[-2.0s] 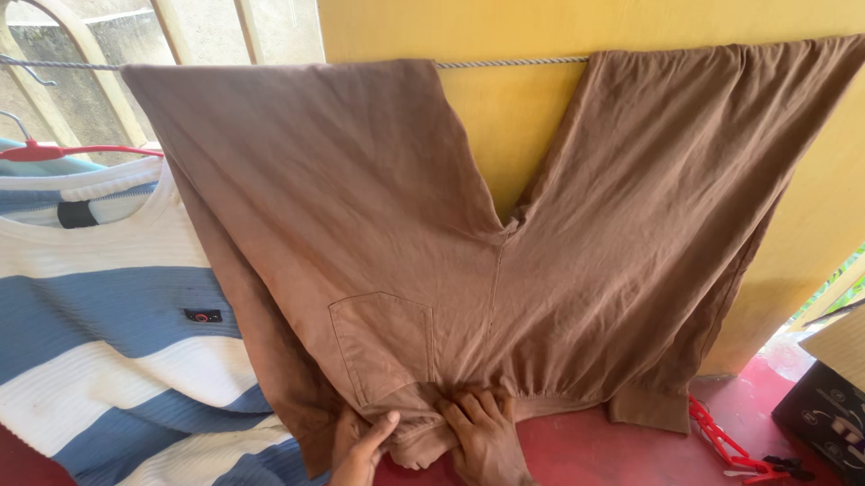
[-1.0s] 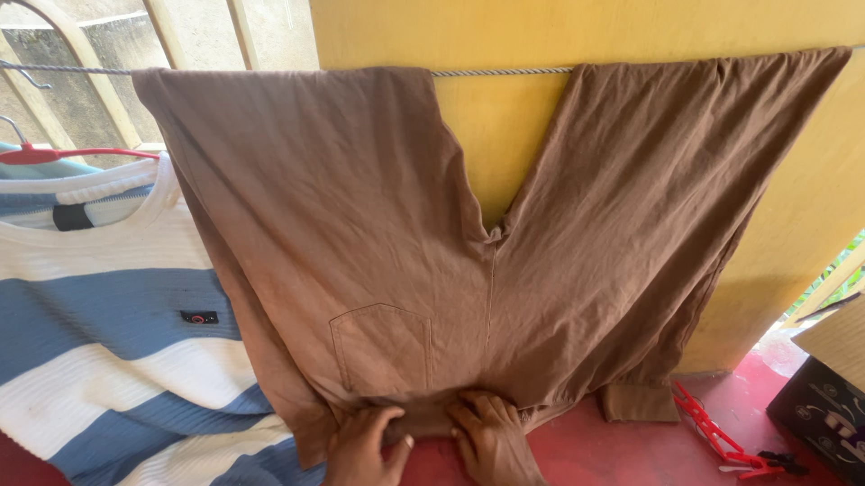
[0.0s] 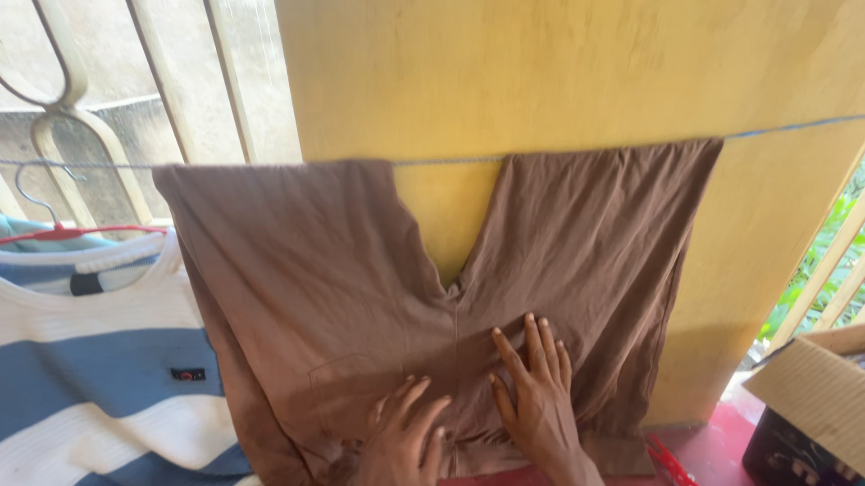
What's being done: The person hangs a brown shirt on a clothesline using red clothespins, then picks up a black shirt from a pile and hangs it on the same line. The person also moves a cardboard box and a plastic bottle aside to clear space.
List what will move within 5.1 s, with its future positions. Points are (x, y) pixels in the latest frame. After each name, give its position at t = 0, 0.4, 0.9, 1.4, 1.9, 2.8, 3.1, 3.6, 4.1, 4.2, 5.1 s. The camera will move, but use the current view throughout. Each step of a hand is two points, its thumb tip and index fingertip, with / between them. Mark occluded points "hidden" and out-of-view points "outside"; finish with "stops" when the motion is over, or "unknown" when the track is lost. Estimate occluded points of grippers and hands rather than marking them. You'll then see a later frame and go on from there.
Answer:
brown trousers: (454, 319) (454, 319) (481, 323) (476, 327) (495, 324) (473, 329) (474, 318) (492, 317) (473, 318) stops
left hand: (436, 427)/(440, 396) (511, 319)/(524, 278) (554, 175)/(558, 142) (543, 175)/(528, 176) (536, 169)/(536, 158) (539, 290)/(567, 237) (540, 286)/(564, 230) (403, 173)/(404, 161) (404, 151)/(407, 163) (413, 151)/(414, 157) (241, 163)/(240, 174)
right hand: (495, 376)/(498, 330) (525, 301)/(528, 250) (606, 195)/(601, 150) (688, 182)/(682, 179) (748, 179)/(744, 157) (656, 247)/(707, 197) (638, 222)/(685, 172) (504, 201)/(506, 165) (473, 185)/(479, 175) (470, 184)/(476, 171) (425, 166)/(436, 170)

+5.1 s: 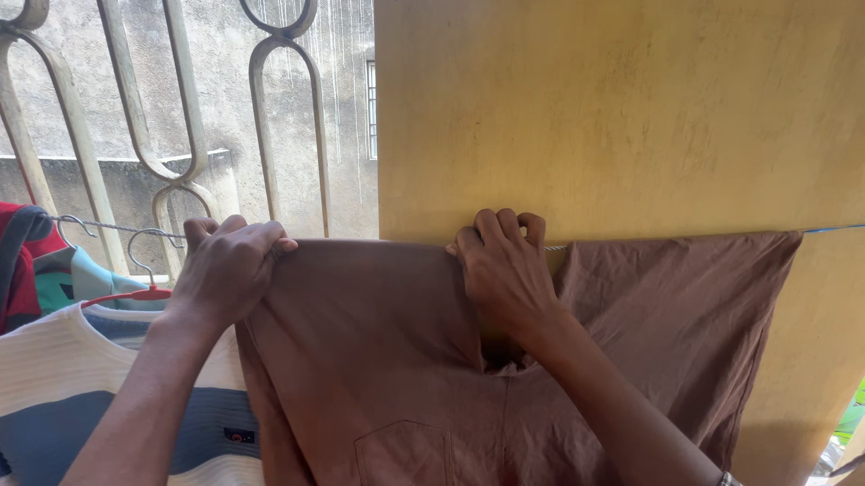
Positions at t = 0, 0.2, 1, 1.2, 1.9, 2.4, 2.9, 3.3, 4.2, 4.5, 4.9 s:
brown trousers: (506, 392) (517, 394) (525, 392) (520, 391) (517, 371) (506, 378) (514, 382) (522, 400) (529, 356) (529, 366) (540, 375)
left hand: (288, 240)/(285, 248) (297, 249)/(296, 231) (501, 370)/(511, 323) (505, 381)/(514, 332) (490, 339)/(476, 331) (484, 367)/(483, 315) (484, 389)/(481, 335) (463, 483)/(461, 424) outside/(528, 478) outside outside
right hand: (458, 247)/(468, 249) (465, 247)/(464, 239) (535, 380)/(538, 334) (537, 374)/(537, 333) (544, 343)/(546, 328) (532, 379)/(524, 338) (526, 409)/(530, 355) (523, 485)/(532, 421) outside/(545, 484) outside outside

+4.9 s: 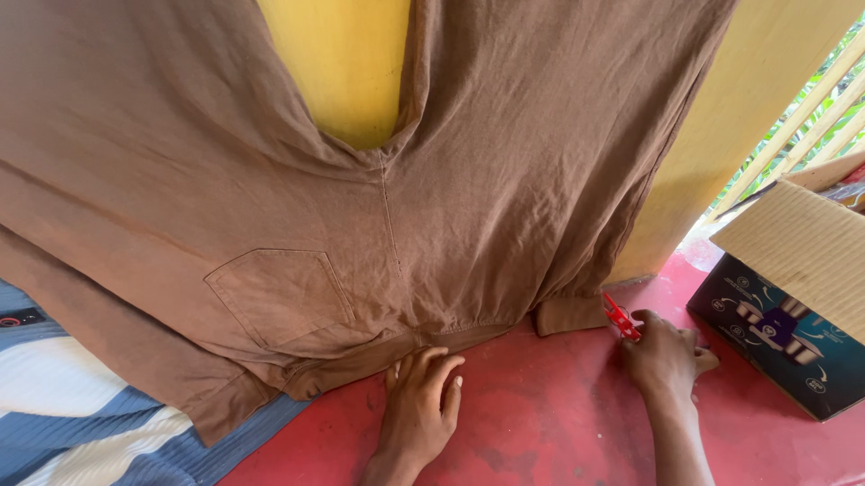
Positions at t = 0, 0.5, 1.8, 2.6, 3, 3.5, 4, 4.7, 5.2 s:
red clothespin: (615, 312) (586, 287) (461, 370) (317, 404) (325, 410) (324, 410) (323, 407) (304, 409) (267, 389)
red clothespin: (631, 332) (614, 308) (501, 356) (350, 404) (314, 413) (299, 414) (296, 417) (251, 425) (229, 437)
left hand: (457, 379)/(457, 359) (455, 377)/(456, 359) (464, 384)/(448, 368) (327, 417)/(315, 391) (338, 426)/(331, 388) (333, 426)/(337, 384) (329, 421)/(333, 380) (321, 420)/(317, 377) (300, 400)/(276, 374)
right hand: (623, 336)/(636, 315) (615, 319)/(615, 301) (517, 354)/(508, 341) (381, 397)/(383, 365) (370, 426)/(372, 383) (368, 422)/(372, 377) (367, 413)/(378, 377) (369, 408)/(374, 373) (369, 403)/(377, 366)

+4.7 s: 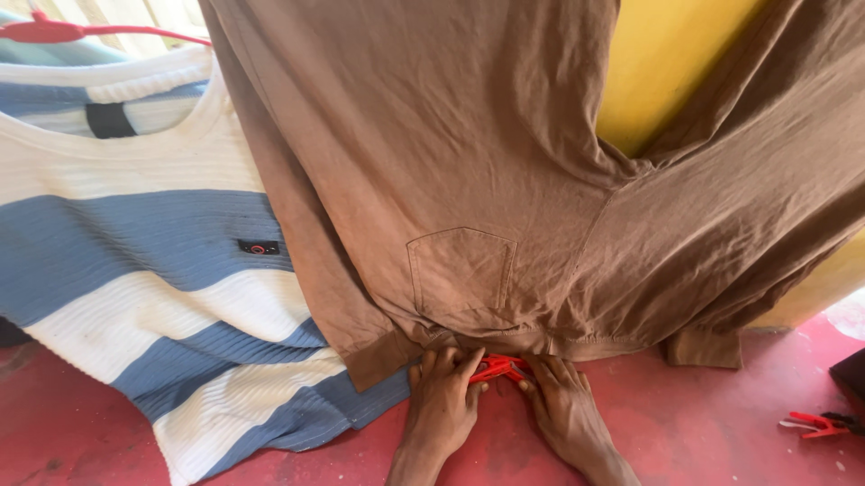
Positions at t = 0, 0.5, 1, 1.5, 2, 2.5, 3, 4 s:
brown trousers: (608, 203) (608, 203) (608, 203) (608, 203) (608, 203) (608, 203) (608, 203) (594, 239)
red clothespin: (489, 369) (464, 345) (430, 338) (409, 305) (421, 229) (461, 23) outside outside
left hand: (483, 383)/(479, 345) (468, 362)/(449, 335) (454, 343)/(440, 330) (422, 310)/(409, 289) (408, 238)/(415, 216) (323, 70)/(322, 40) outside outside
right hand: (526, 381)/(528, 352) (525, 377)/(533, 345) (533, 373)/(534, 349) (454, 331)/(456, 296) (433, 245)/(449, 211) (502, 78)/(501, 32) outside outside

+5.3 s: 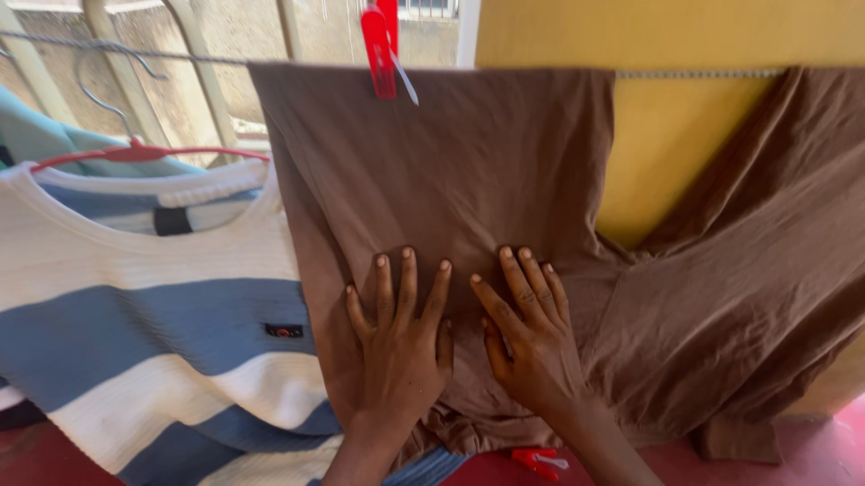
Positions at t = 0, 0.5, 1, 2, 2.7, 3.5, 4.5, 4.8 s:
brown trousers: (618, 283) (608, 270) (606, 270) (606, 270) (606, 270) (590, 284) (587, 279) (582, 279)
red clothespin: (538, 462) (538, 462) (529, 432) (513, 434) (627, 305) outside outside outside
left hand: (447, 325)/(446, 265) (465, 402)/(478, 341) (497, 439)/(504, 418) (495, 445)/(490, 417) (577, 327)/(583, 298) (748, 101)/(716, 84) (676, 123)/(694, 108) (668, 112)/(684, 104)
right hand: (491, 319)/(477, 278) (514, 386)/(500, 347) (531, 438)/(525, 409) (522, 432)/(514, 394) (643, 313)/(651, 263) outside outside outside

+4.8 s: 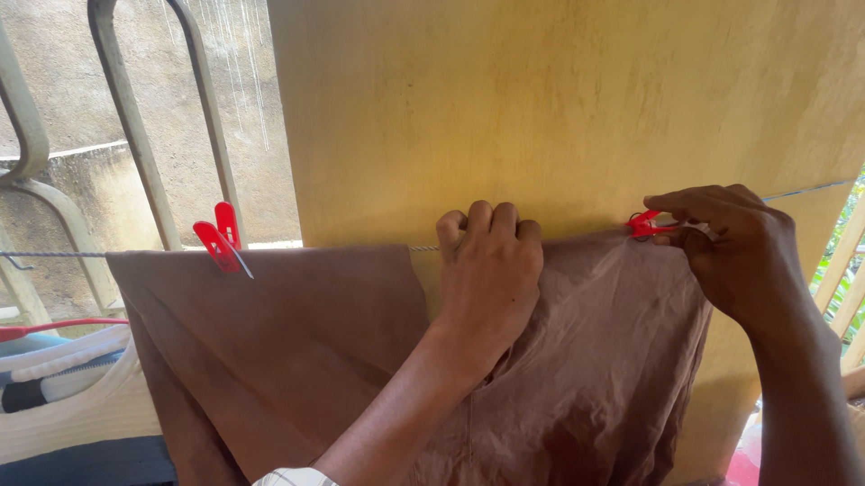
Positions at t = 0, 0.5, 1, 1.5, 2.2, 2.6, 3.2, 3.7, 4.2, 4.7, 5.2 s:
brown trousers: (470, 405) (483, 398) (483, 398) (483, 398) (508, 383) (504, 383) (493, 378) (446, 402) stops
red clothespin: (650, 224) (682, 188) (682, 188) hidden hidden hidden hidden hidden hidden hidden hidden
blue and white striped shirt: (61, 432) (61, 432) (61, 432) (61, 432) (61, 432) (61, 432) outside outside (25, 479) outside (9, 483)
left hand: (511, 256)/(521, 249) (511, 292)/(536, 255) (310, 375)/(316, 324) (259, 481)/(259, 427) outside outside outside outside outside outside outside
right hand: (680, 229)/(657, 196) (630, 267)/(665, 207) (511, 370)/(534, 319) (428, 470)/(448, 409) outside outside outside outside outside outside outside

